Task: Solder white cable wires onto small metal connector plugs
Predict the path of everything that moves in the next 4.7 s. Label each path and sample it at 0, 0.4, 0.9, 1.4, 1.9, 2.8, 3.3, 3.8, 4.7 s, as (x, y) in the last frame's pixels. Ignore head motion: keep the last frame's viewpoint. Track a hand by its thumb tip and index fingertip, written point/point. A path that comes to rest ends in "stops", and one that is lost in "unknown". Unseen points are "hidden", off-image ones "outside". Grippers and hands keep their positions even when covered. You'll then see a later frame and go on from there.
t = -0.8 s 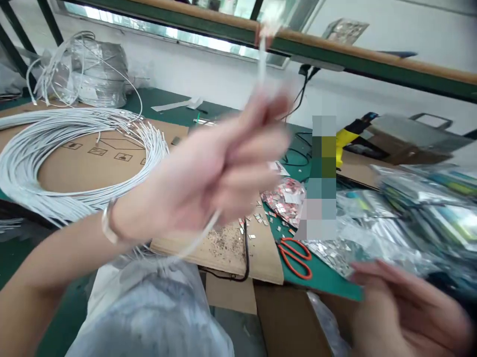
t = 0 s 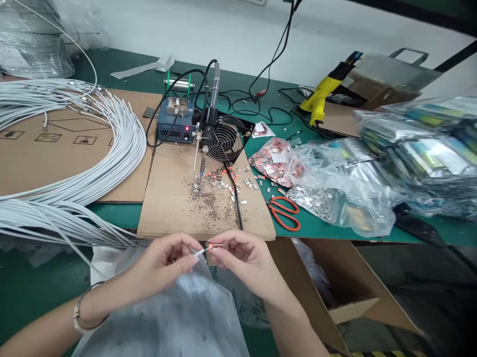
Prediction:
white cable: (195, 255) (196, 216) (157, 218) (157, 209) stops
small metal connector plug: (213, 247) (210, 212) (204, 189) (204, 185) stops
left hand: (198, 256)/(198, 255) (198, 216)/(194, 224) (196, 193)/(192, 201) (195, 186)/(193, 193) stops
right hand: (209, 250)/(207, 245) (209, 211)/(207, 213) (202, 187)/(204, 194) (202, 184)/(204, 188) (203, 183)/(203, 186) stops

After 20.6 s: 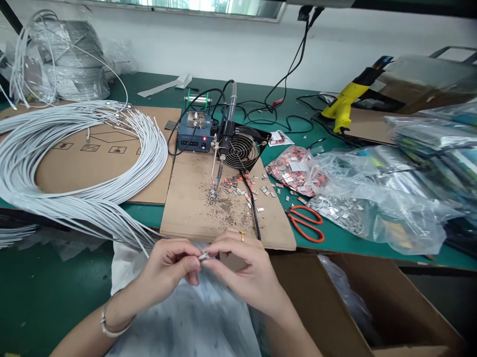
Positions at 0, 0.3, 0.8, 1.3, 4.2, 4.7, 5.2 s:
white cable: (147, 256) (145, 257) (147, 251) (153, 254) (164, 240) (168, 233) (172, 227)
left hand: (201, 258)/(203, 268) (201, 259)/(204, 273) (206, 263)/(205, 267) (209, 260)/(206, 267) (184, 203)/(180, 212) (184, 210)/(190, 205) (199, 198)/(196, 203)
right hand: (203, 262)/(204, 256) (207, 262)/(208, 266) (231, 244)/(229, 243) (210, 249)/(214, 260) unknown

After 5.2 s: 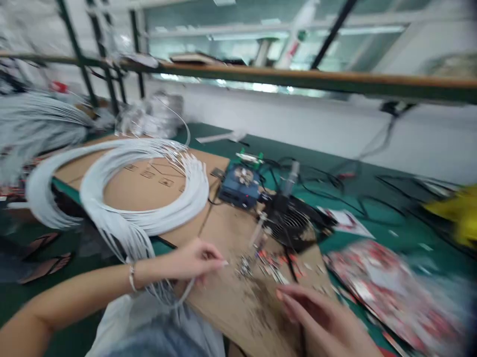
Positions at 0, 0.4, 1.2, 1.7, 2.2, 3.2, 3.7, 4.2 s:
white cable: (188, 290) (201, 279) (209, 276) (212, 275) (213, 275) (210, 275) (210, 275) (210, 278)
small metal connector plug: (280, 295) (260, 283) (262, 267) stops
left hand: (230, 270)/(224, 272) (245, 266)/(241, 267) (251, 267)/(250, 270) (251, 262)/(252, 269) (251, 264)/(253, 269) (250, 265)/(249, 268) (253, 265)/(242, 268) (250, 264)/(241, 270)
right hand: (282, 297)/(275, 294) (260, 281)/(258, 281) (261, 264)/(258, 267) stops

